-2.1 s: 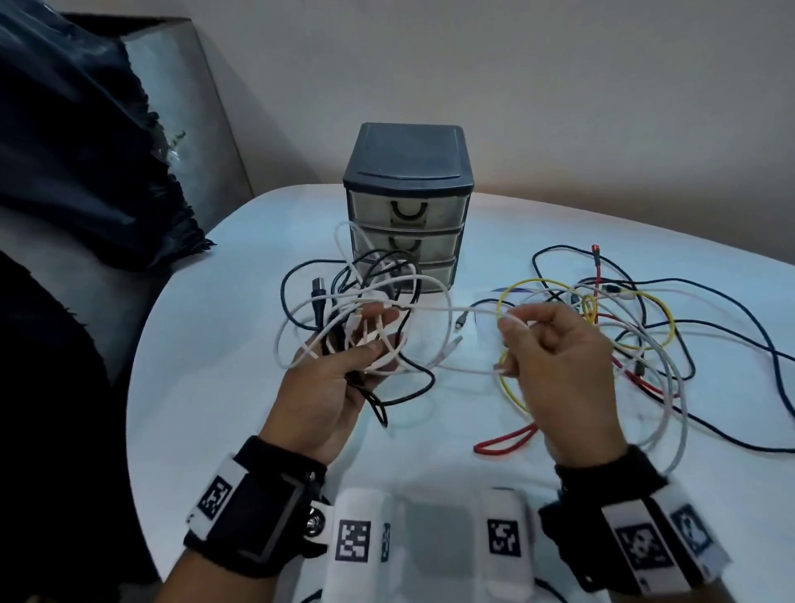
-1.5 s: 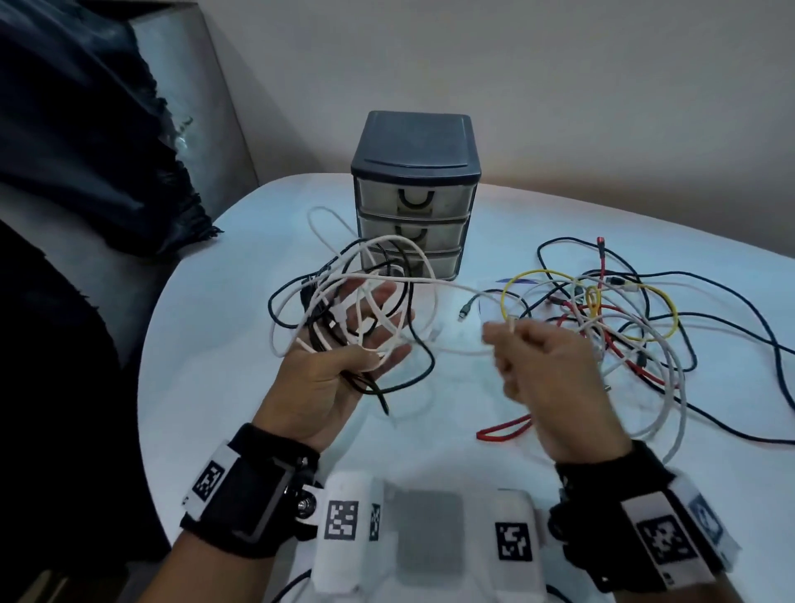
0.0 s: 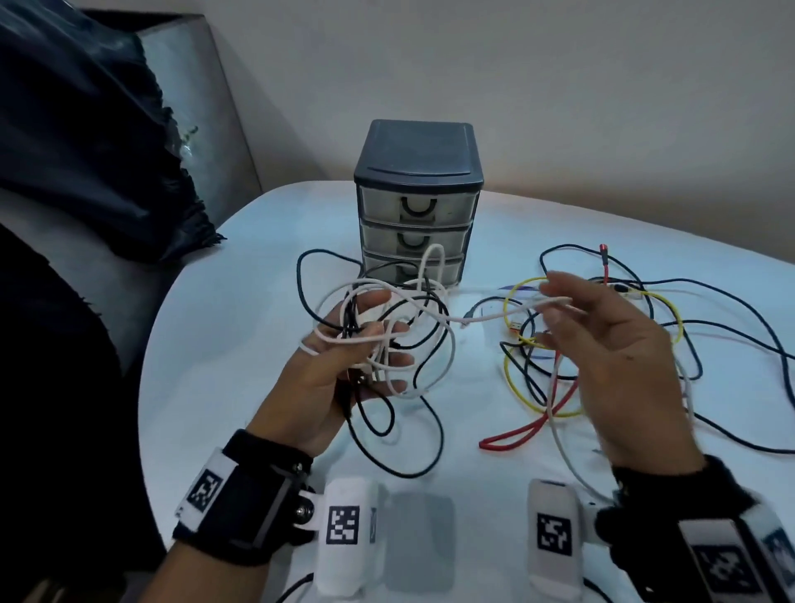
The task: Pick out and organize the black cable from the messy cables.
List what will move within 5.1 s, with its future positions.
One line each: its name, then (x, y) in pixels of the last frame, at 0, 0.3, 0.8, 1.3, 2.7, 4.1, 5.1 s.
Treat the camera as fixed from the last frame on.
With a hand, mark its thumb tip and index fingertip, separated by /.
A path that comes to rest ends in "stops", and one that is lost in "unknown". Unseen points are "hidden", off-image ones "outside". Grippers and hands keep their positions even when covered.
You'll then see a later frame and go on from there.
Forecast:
white USB cable: (370, 333) (365, 334) (364, 347) (322, 328) (326, 337) (317, 348) (373, 374)
black USB cable: (373, 354) (390, 365) (390, 346) (349, 304) (362, 305) (346, 322) (415, 354)
long white cable: (435, 317) (440, 341) (529, 300) (513, 278) (556, 310) (647, 333) (630, 336)
left hand: (386, 327)/(394, 299) (401, 362)/(392, 313) (372, 310)/(362, 335) (303, 291)/(305, 316) (286, 274)/(331, 314) (265, 281)/(314, 323) (364, 313)/(349, 381)
right hand: (545, 312)/(544, 283) (510, 319)/(501, 329) (725, 259)/(707, 257) (748, 306)/(779, 260) outside/(793, 385) (704, 274)/(677, 280) (575, 292)/(561, 302)

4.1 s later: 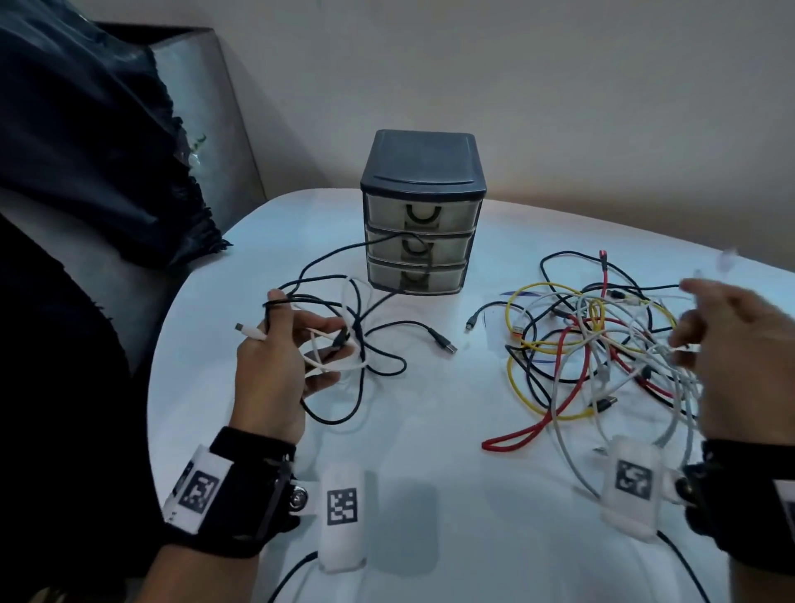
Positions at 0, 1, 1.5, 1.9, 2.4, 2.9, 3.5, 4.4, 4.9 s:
white USB cable: (325, 351) (381, 375) (336, 343) (385, 355) (392, 360) (400, 372) (395, 341) (388, 360) (360, 318)
black USB cable: (354, 326) (424, 356) (450, 321) (422, 360) (437, 378) (450, 359) (461, 316) (435, 379) (457, 347)
long white cable: (646, 336) (625, 338) (615, 339) stops
left hand: (276, 285)/(323, 326) (373, 317)/(357, 383) (278, 280)/(323, 316) (367, 299)/(393, 355) (386, 366)/(381, 332) (371, 330)/(371, 335) (322, 301)/(338, 308) (348, 358)/(365, 340) (336, 321)/(340, 317)
right hand: (700, 279)/(674, 285) (576, 296)/(563, 306) (699, 276)/(702, 286) (470, 348)/(441, 326) (482, 319)/(443, 353) (562, 295)/(547, 311) (693, 284)/(679, 294) (487, 346)/(465, 314) (546, 286)/(531, 303)

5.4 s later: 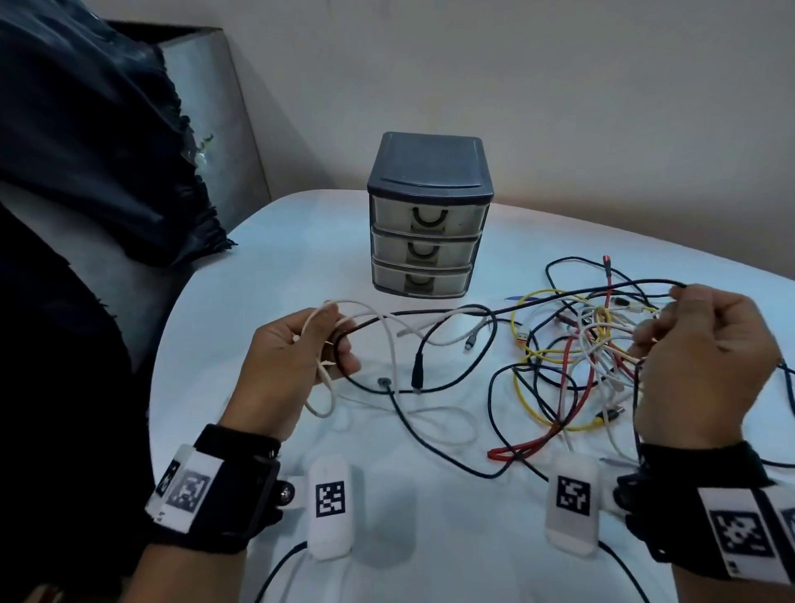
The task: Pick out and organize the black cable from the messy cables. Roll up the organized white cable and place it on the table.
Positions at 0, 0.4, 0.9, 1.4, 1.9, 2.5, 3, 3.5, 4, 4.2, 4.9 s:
white USB cable: (373, 348) (304, 343) (303, 341) (422, 378) (443, 379) (459, 363) (411, 374) (341, 300) (420, 247) (466, 221) (394, 253)
black USB cable: (478, 342) (497, 369) (541, 398) (517, 416) (611, 414) (592, 361) (616, 353) (603, 464) stops
left hand: (328, 301)/(347, 333) (210, 307)/(234, 330) (239, 293)/(260, 324) (411, 336)/(423, 364) (473, 370)/(473, 369) (469, 328)/(477, 318) (405, 332)/(428, 340) (294, 210)/(330, 239) (444, 149)/(441, 180) (370, 235)/(368, 266) (261, 116)/(253, 153)
right hand: (699, 292)/(682, 298) outside (769, 310)/outside (531, 462)/(536, 400) (593, 332)/(591, 352) (552, 306)/(550, 318) (715, 243)/(696, 265) (790, 271)/outside (482, 132)/(463, 203) (606, 135)/(578, 195) (700, 194)/(721, 156)

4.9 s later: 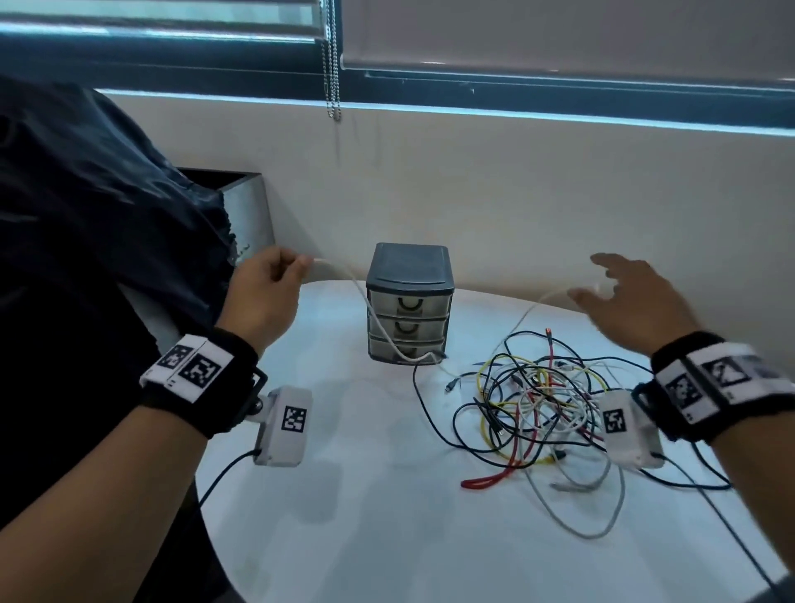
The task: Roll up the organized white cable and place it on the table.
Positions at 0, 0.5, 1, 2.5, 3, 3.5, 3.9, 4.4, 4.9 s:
white USB cable: (385, 329) (399, 259) (376, 337) (399, 389) (442, 394) (371, 386) (430, 373) (381, 355) (390, 330)
black USB cable: (491, 416) (447, 425) (533, 374) (511, 383) stops
left hand: (308, 253)/(304, 275) (323, 139)/(331, 168) (283, 271)/(294, 277) (379, 347)/(399, 358) (435, 381)/(434, 420) (332, 330)/(350, 323) (413, 367)/(431, 392) (381, 352)/(393, 366) (362, 312)/(393, 321)
right hand: (567, 292)/(581, 269) (401, 447)/(413, 456) (603, 307)/(603, 330) (388, 417)/(382, 432) (440, 388)/(446, 404) (401, 421)/(401, 435) (455, 355)/(445, 355) (431, 392)/(420, 402) (427, 371)/(424, 382)

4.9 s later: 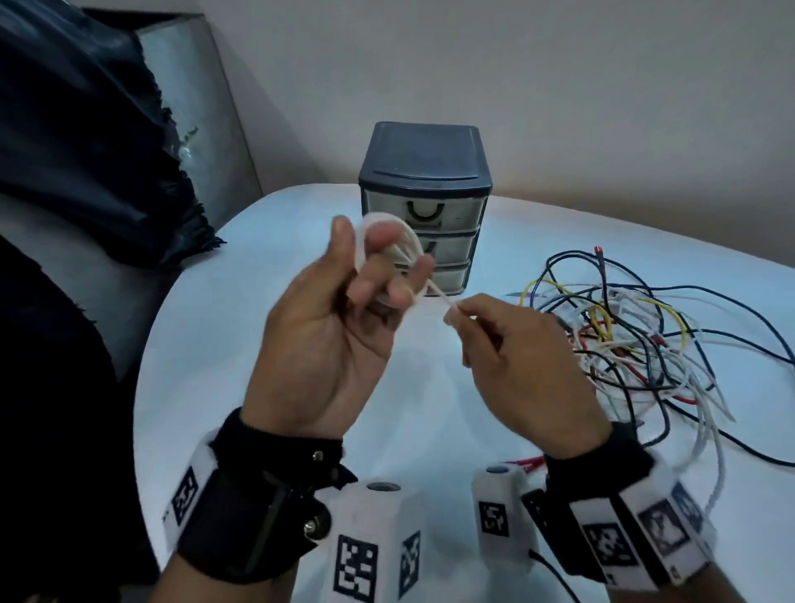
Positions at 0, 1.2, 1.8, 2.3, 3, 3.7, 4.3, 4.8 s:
white USB cable: (395, 251) (451, 331) (405, 298) (415, 318) (423, 330) (408, 304) (386, 291) (434, 333)
left hand: (341, 220)/(399, 237) (431, 305)/(477, 352) (365, 265)/(383, 311) (378, 276)/(380, 324) (388, 288)/(448, 300) (399, 287)/(411, 311) (364, 277)/(379, 262) (424, 335)/(436, 335)
right hand: (453, 315)/(446, 329) (495, 295)/(480, 318) (442, 328)/(423, 311) (452, 333)/(442, 342) (469, 318)/(455, 327) (421, 353)/(411, 347) (436, 326)/(432, 335) (447, 328)/(448, 348)

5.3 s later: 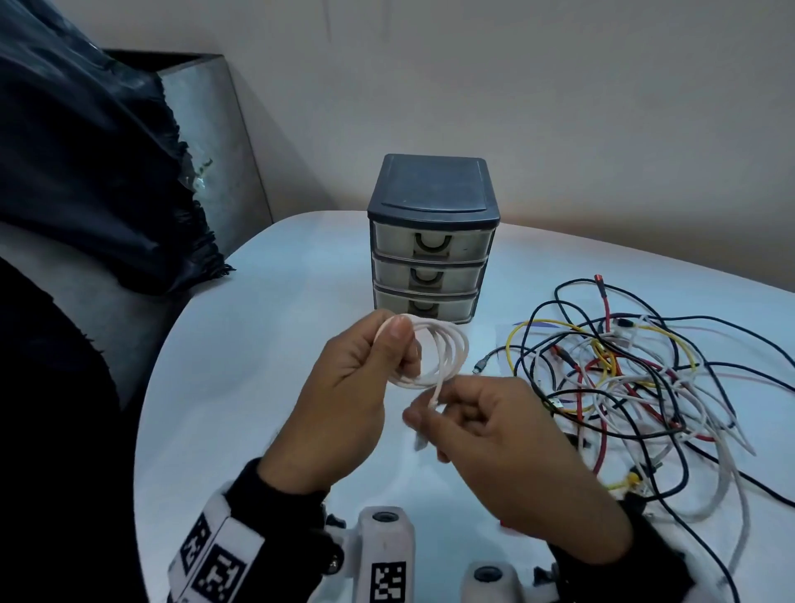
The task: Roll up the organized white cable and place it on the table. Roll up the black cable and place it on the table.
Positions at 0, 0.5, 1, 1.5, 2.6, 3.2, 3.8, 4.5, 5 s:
white USB cable: (425, 352) (419, 359) (431, 335) (428, 358) (342, 362) stops
black USB cable: (609, 392) (609, 392) (609, 392) (609, 392) (609, 392) (609, 392) (620, 415) outside outside
red cable: (594, 416) (594, 416) (594, 416) (594, 416) (639, 469) (680, 390) (610, 506) (674, 491) (674, 491)
left hand: (403, 320)/(411, 368) (383, 320)/(401, 364) (390, 322)/(431, 329) (407, 371)/(407, 369) (533, 450)/(536, 458) (476, 260)/(474, 279) (538, 512)/(534, 518) (526, 256)/(504, 229) (476, 174)/(464, 249)
right hand: (406, 407)/(417, 424) (476, 362)/(464, 368) (465, 370)/(454, 374) (451, 369)/(437, 383) (612, 345)/(601, 350) (628, 457)/(657, 464) (596, 387)/(574, 373) outside outside

